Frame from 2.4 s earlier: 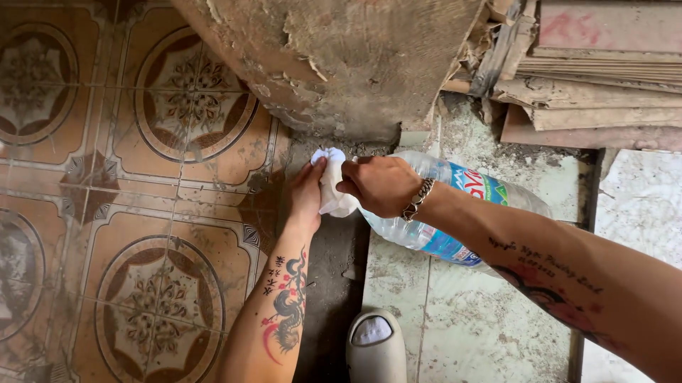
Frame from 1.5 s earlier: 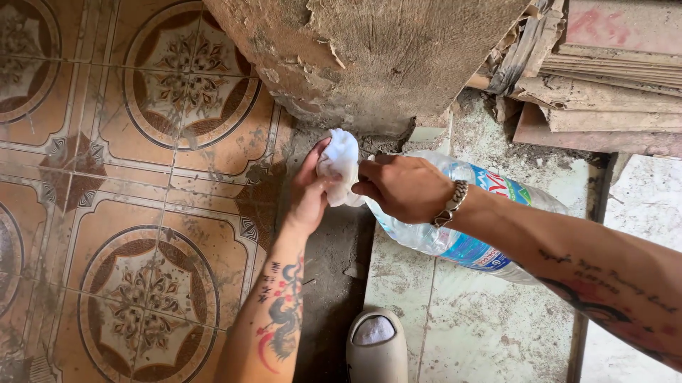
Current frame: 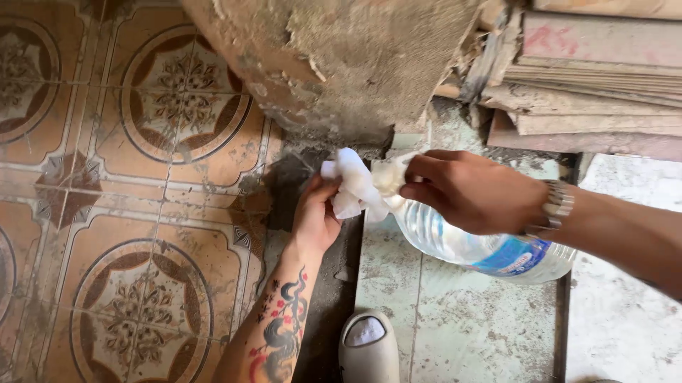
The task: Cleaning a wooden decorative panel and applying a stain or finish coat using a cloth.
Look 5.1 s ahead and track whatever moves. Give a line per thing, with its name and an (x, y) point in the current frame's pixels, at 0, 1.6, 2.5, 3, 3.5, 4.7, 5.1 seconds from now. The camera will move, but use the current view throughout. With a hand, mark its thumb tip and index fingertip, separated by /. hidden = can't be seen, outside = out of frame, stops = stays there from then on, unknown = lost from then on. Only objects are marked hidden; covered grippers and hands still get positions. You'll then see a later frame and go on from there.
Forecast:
white wiping cloth: (355, 184) (139, 213) hidden hidden hidden outside outside
large clear plastic bottle: (480, 226) outside hidden hidden hidden hidden hidden
left hand: (337, 178)/(336, 165) (84, 208)/(92, 200) unknown

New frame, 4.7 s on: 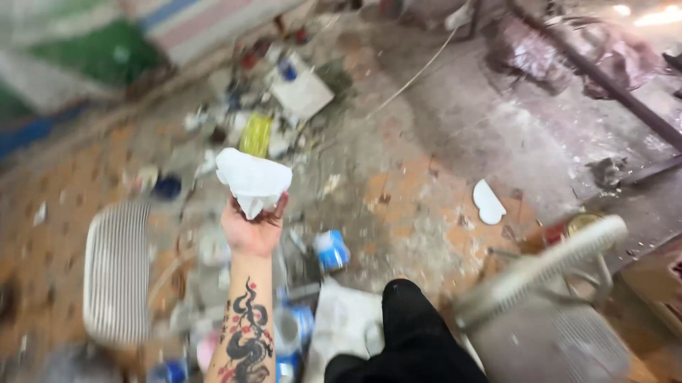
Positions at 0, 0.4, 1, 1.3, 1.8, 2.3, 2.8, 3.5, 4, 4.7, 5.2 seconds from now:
white wiping cloth: (254, 181) outside outside outside outside outside outside outside outside outside outside
left hand: (237, 188)/(243, 170) outside outside outside outside outside outside outside outside outside outside

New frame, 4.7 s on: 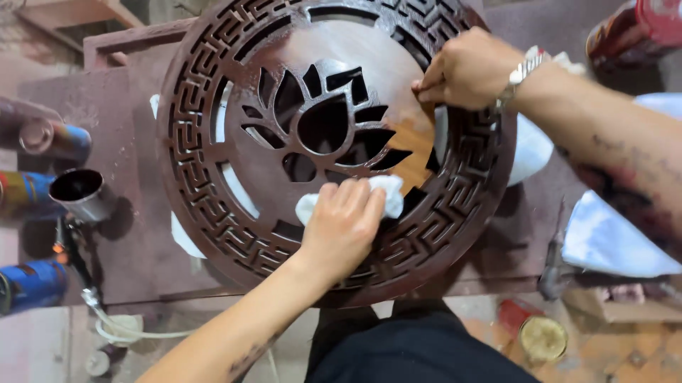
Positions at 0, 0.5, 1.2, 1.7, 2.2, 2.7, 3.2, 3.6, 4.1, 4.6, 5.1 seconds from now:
white wiping cloth: (357, 196) (389, 194) (373, 198) (356, 208) (362, 217) (355, 226) (362, 215) (313, 224) (335, 204) (365, 173) (379, 160)
round carved wooden lotus panel: (335, 130) (340, 131) (343, 140) (342, 136) (343, 139) (345, 142) (341, 141) (342, 143) (338, 140) (341, 133) (343, 137)
left hand: (378, 203)/(378, 189) (398, 202)/(403, 181) (378, 209)/(387, 183) (359, 226)/(370, 197) (376, 223)/(379, 205) (367, 238)/(376, 215) (380, 226)/(383, 213) (322, 232)/(329, 213) (351, 207)/(353, 189) (366, 185)/(367, 168) (388, 167)/(387, 156)
right hand: (427, 94)/(421, 84) (428, 99)/(425, 96) (429, 103)/(426, 97) (429, 109)/(427, 107) (430, 108)/(428, 103) (429, 113)/(429, 108) stops

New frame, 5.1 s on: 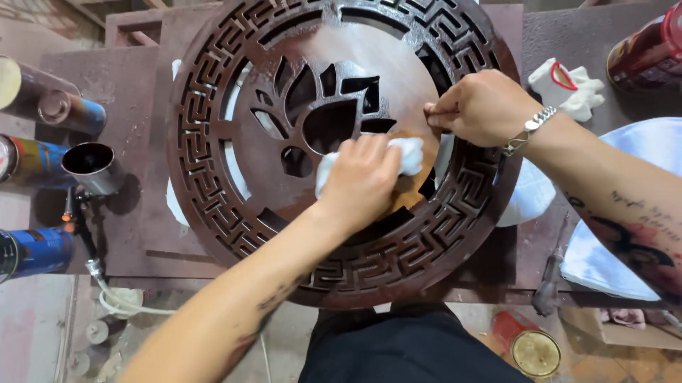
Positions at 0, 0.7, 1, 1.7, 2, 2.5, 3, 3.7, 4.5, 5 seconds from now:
white wiping cloth: (379, 160) (366, 184) (365, 171) (260, 121) (252, 110) (234, 103) (242, 102) (322, 208) (270, 168) (293, 191)
left hand: (388, 167)/(387, 156) (366, 196)/(367, 188) (368, 184)/(368, 169) (259, 146)/(254, 128) (252, 133)/(243, 103) (240, 126)/(230, 103) (245, 121)/(234, 95) (317, 211)/(312, 195) (279, 183)/(261, 160) (292, 201)/(267, 172)
right hand: (436, 120)/(437, 109) (443, 115)/(438, 106) (439, 118)/(435, 110) (442, 119)/(439, 110) (441, 122)/(438, 114) (438, 126)/(439, 120) (438, 126)/(441, 120) (435, 132)/(436, 126) (438, 142)/(439, 132) (436, 149)/(435, 140)

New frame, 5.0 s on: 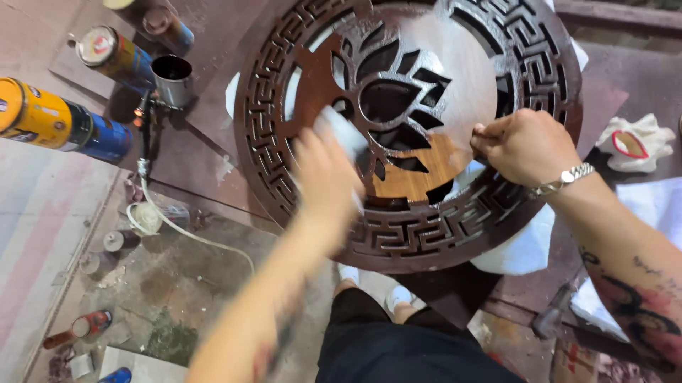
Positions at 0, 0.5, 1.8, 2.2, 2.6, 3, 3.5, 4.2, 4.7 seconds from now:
white wiping cloth: (339, 140) (356, 164) (322, 85) (292, 85) (304, 118) (331, 149) (300, 121) (307, 125) (335, 163)
left hand: (334, 150)/(323, 115) (349, 161)/(345, 145) (326, 100)/(323, 78) (292, 92)/(285, 76) (308, 131)/(296, 106) (328, 163)/(314, 130) (313, 134)/(295, 122) (311, 142)/(302, 125) (333, 158)/(326, 136)
right hand: (480, 141)/(482, 134) (479, 143)/(481, 138) (483, 143)/(486, 141) (484, 143)/(486, 140) (485, 139)/(488, 136) (483, 139)/(486, 136) (480, 145)/(484, 144) (475, 154)/(471, 150) (464, 161)/(474, 158)

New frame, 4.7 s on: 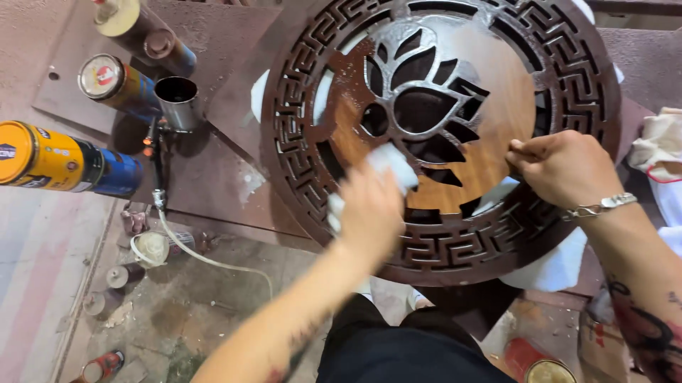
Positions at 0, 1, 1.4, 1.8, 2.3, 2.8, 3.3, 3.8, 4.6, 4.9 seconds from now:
white wiping cloth: (384, 176) (373, 154) (380, 173) (388, 177) (386, 172) (357, 163) (328, 124) (329, 112) (366, 201) (279, 219)
round carved wooden lotus panel: (439, 119) (436, 121) (437, 120) (436, 119) (433, 124) (433, 122) (437, 119) (436, 123) (428, 122) (416, 132)
left hand: (380, 171)/(372, 149) (362, 162)/(370, 142) (369, 175)/(376, 161) (386, 180)/(388, 163) (376, 178)/(380, 160) (352, 182)/(348, 157) (335, 150)/(329, 134) (331, 130)/(329, 112) (365, 200)/(370, 178) (260, 192)/(285, 178)
right hand: (516, 160)/(523, 155) (508, 168)/(515, 160) (507, 168)/(516, 161) (508, 167)/(516, 161) (505, 169)/(510, 163) (506, 169)/(511, 163) (505, 169)/(513, 165) (506, 171)/(514, 167) (504, 169)/(508, 163) (474, 162)/(467, 145)

